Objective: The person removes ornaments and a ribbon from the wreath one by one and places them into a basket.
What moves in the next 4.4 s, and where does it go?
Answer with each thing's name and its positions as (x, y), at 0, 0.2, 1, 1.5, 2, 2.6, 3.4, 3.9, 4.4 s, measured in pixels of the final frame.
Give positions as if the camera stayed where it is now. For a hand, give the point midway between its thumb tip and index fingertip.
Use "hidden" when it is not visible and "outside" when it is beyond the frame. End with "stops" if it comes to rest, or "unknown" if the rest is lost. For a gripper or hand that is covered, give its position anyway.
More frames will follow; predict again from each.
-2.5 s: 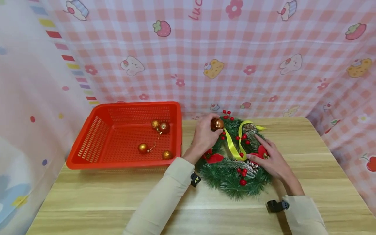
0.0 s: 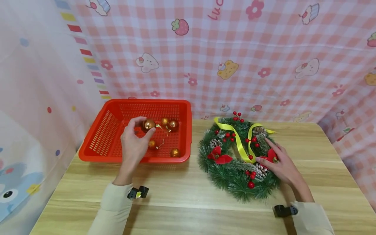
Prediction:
large shiny bronze ball ornament: (149, 125) (143, 127) (163, 151) stops
yellow satin ribbon: (243, 155) (243, 155) (243, 155) (243, 155) (243, 155) (244, 153) (249, 150) (237, 140) (211, 120)
left hand: (152, 124) (146, 126) (148, 128) (189, 130) (234, 145) (244, 152) (250, 149) (236, 138) (209, 119)

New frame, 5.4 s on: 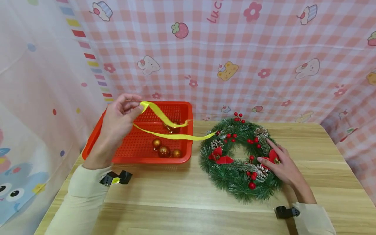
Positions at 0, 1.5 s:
yellow satin ribbon: (145, 105) (121, 117)
left hand: (145, 103) (120, 113)

